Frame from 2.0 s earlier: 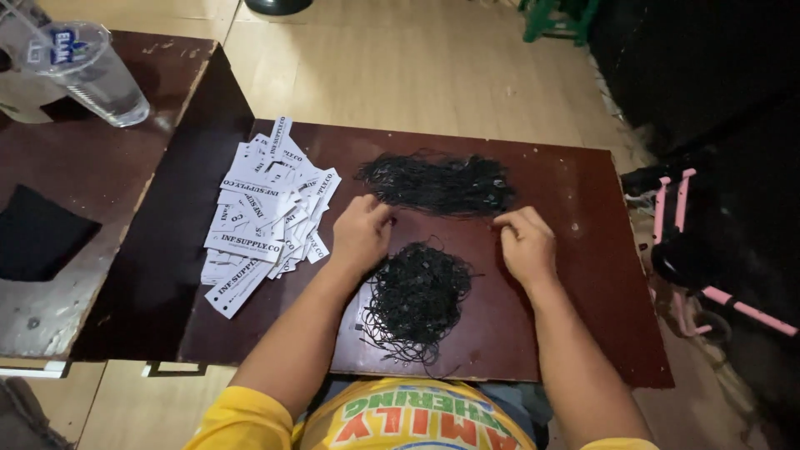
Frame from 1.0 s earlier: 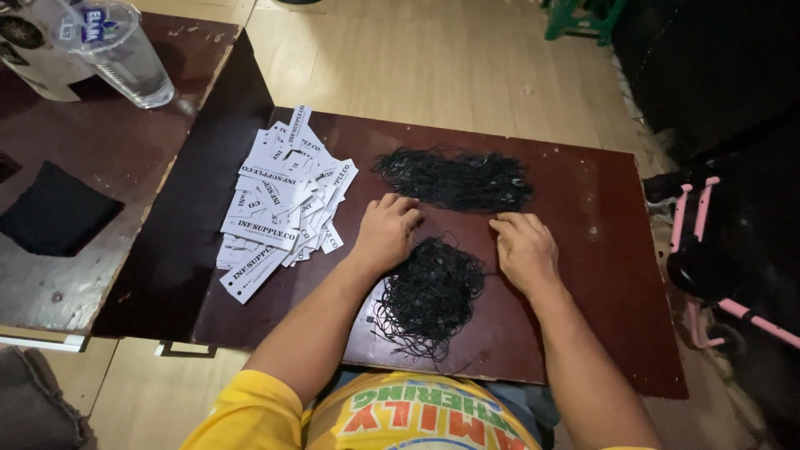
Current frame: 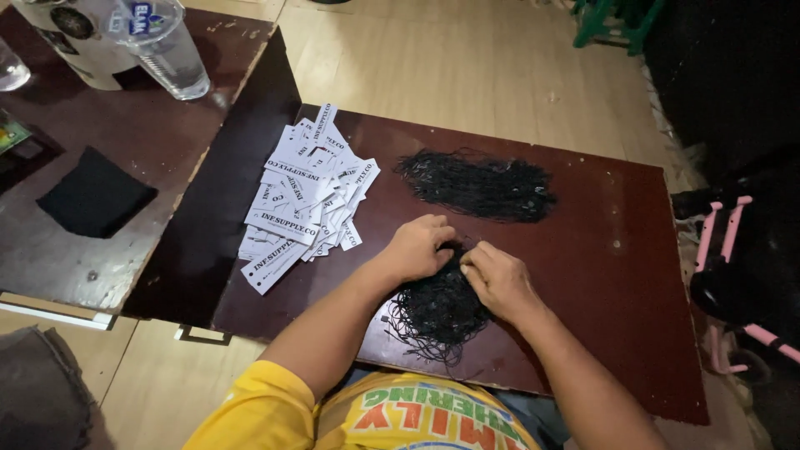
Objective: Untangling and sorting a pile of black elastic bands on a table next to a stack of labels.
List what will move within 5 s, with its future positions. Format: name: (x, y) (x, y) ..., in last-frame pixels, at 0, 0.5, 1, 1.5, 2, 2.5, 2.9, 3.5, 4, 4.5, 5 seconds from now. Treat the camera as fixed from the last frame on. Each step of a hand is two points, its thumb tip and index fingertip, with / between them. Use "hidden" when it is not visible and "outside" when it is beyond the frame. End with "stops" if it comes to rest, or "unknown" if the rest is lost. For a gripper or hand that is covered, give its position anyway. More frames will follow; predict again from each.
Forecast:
thin black elastic band: hidden (466, 252) (483, 247) (496, 232) (505, 244) (471, 221) (470, 225) (468, 228) (472, 217) (474, 213) hidden
left hand: (450, 254)/(445, 245) (449, 255)/(446, 246) (474, 251)/(477, 226) (451, 233)/(460, 233) (471, 258)/(474, 257) (419, 216)/(411, 212) (416, 219)/(408, 213) (416, 222)/(415, 224) (417, 215)/(426, 201) (432, 220)/(445, 207) (457, 247)/(445, 244)
right hand: (463, 267)/(462, 262) (474, 258)/(474, 255) (495, 248)/(490, 237) (558, 225)/(554, 222) (565, 225)/(560, 222) (532, 239)/(529, 234) (531, 238)/(527, 232) (531, 247)/(521, 241) (530, 241)/(523, 229) (511, 244)/(504, 226) (477, 259)/(474, 259)

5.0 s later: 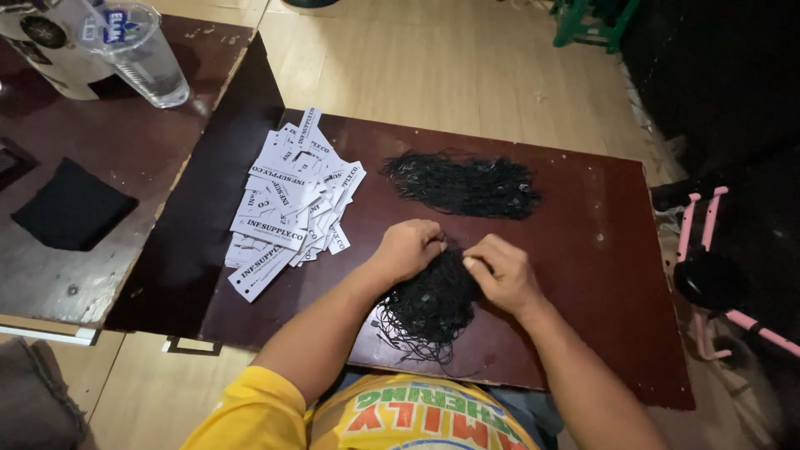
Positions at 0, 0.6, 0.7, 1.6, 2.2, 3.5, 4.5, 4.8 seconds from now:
thin black elastic band: hidden (452, 256) (461, 252) (467, 218) (458, 222) (458, 215) hidden hidden
left hand: (445, 247)/(433, 244) (449, 234)/(448, 219) (465, 255)/(464, 219) (416, 213)/(413, 213) (391, 210)/(393, 204) (406, 218)/(406, 205) (470, 284)/(473, 248) (462, 282)/(465, 257)
right hand: (465, 258)/(462, 257) (456, 263)/(454, 262) (465, 254)/(463, 254) (528, 223)/(525, 223) (529, 229)/(524, 222) (509, 233)/(516, 228) (485, 261)/(493, 257) (482, 266)/(483, 256)

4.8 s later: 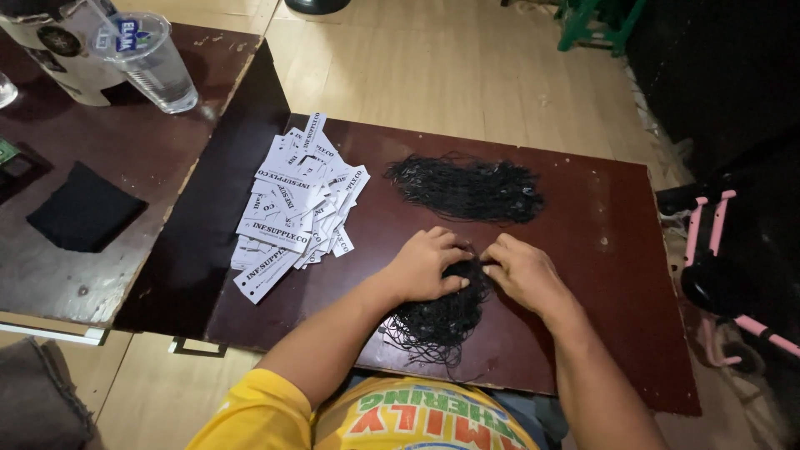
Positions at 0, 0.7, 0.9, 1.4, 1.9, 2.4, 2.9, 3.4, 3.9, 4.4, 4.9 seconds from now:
thin black elastic band: hidden (481, 260) (480, 260) (471, 251) (474, 256) (487, 225) (461, 226) (457, 223) (459, 221) (470, 222) hidden
left hand: (467, 284)/(469, 259) (473, 264)/(477, 240) (481, 268)/(481, 251) (459, 239)/(461, 239) (476, 262)/(475, 259) (438, 217)/(441, 221) (412, 218)/(403, 214) (395, 211)/(399, 210) (402, 217)/(401, 217) (437, 237)/(441, 228) (435, 229)/(441, 220)
right hand: (487, 269)/(488, 259) (489, 256)/(485, 246) (481, 258)/(485, 245) (481, 257)/(480, 254) (477, 255)/(474, 250) (548, 224)/(545, 225) (513, 238)/(515, 234) (525, 241)/(515, 232) (522, 243)/(514, 235) (514, 238)/(506, 230) (498, 243)/(488, 234)

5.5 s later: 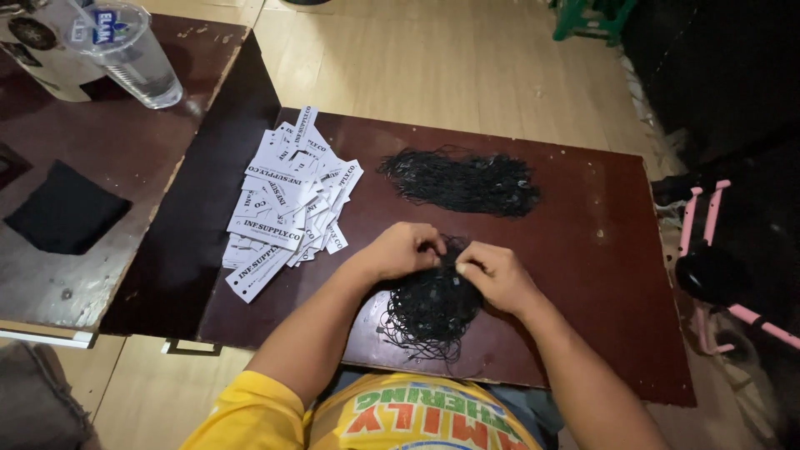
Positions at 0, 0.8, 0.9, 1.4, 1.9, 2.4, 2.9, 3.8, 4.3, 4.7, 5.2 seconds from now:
thin black elastic band: hidden (463, 263) (465, 258) (476, 252) (469, 247) (465, 255) (477, 241) (454, 216) (462, 220) (459, 214) hidden
left hand: (439, 258)/(443, 252) (470, 284)/(467, 258) (466, 266)/(462, 262) (443, 256)/(456, 256) (469, 265)/(473, 229) (465, 253)/(462, 255) (453, 246)/(451, 252) (395, 205)/(395, 199) (432, 237)/(425, 237) (429, 230)/(431, 215) (421, 220)/(425, 213)
right hand: (460, 264)/(456, 267) (466, 258)/(463, 256) (467, 256)/(466, 250) (499, 241)/(499, 232) (477, 249)/(470, 242) (468, 257)/(467, 253) (512, 230)/(510, 231) (516, 229)/(513, 223) (510, 243)/(500, 239) (506, 234)/(499, 226) (492, 238)/(483, 228)

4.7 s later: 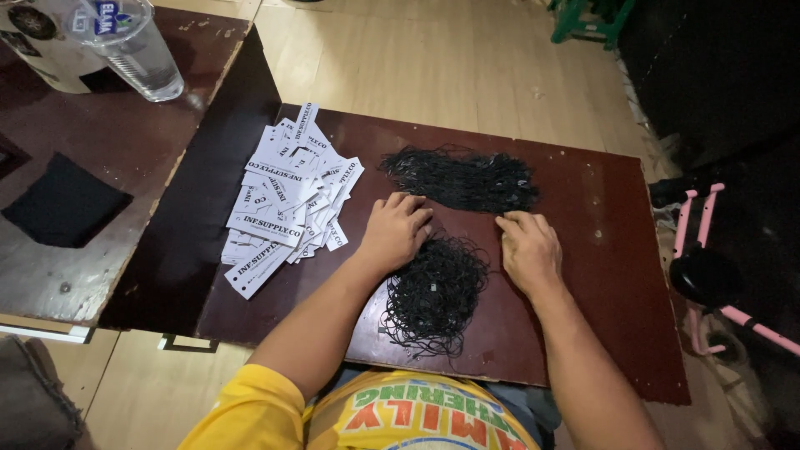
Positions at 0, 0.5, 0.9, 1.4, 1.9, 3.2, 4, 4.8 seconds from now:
thin black elastic band: hidden hidden hidden (480, 251) (482, 230) (442, 223) (453, 219) hidden
left hand: (429, 228)/(432, 213) (422, 218)/(427, 210) (443, 255)/(441, 244) (468, 261)/(469, 263) (436, 230)/(437, 231) (391, 208)/(387, 204) (423, 231)/(422, 230) (432, 226)/(435, 216)
right hand: (507, 232)/(499, 224) (493, 236)/(484, 226) (435, 282)/(433, 281) (491, 235)/(484, 239) (535, 223)/(540, 215) (497, 233)/(491, 230) (493, 241)/(486, 237) (472, 274)/(474, 279)

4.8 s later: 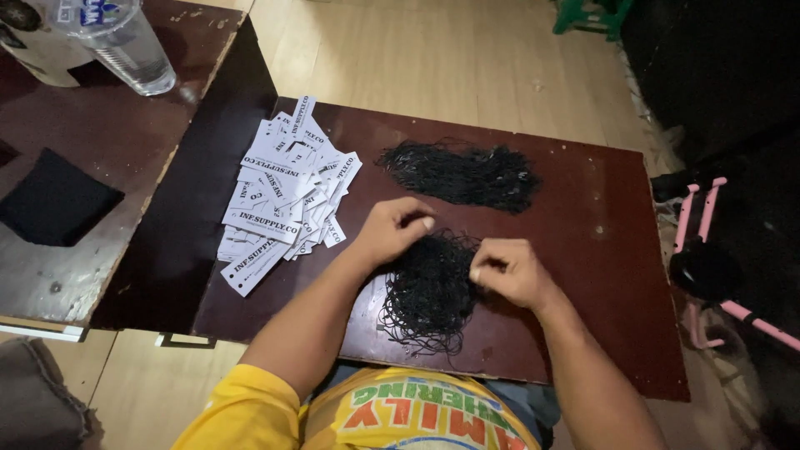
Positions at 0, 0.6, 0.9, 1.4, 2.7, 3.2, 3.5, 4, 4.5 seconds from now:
left hand: (431, 223)/(434, 212) (442, 249)/(436, 238) (442, 244)/(437, 235) (439, 243)/(440, 231) (478, 262)/(479, 237) (467, 253)/(467, 244) (461, 243)/(462, 244) (462, 251)/(463, 247) (480, 271)/(484, 260)
right hand: (472, 271)/(473, 276) (478, 250)/(473, 238) (480, 258)/(478, 254) (478, 260)/(476, 258) (470, 256)/(469, 252) (478, 245)/(476, 241) (477, 253)/(473, 252) (478, 252)/(475, 239) (478, 247)/(482, 244)

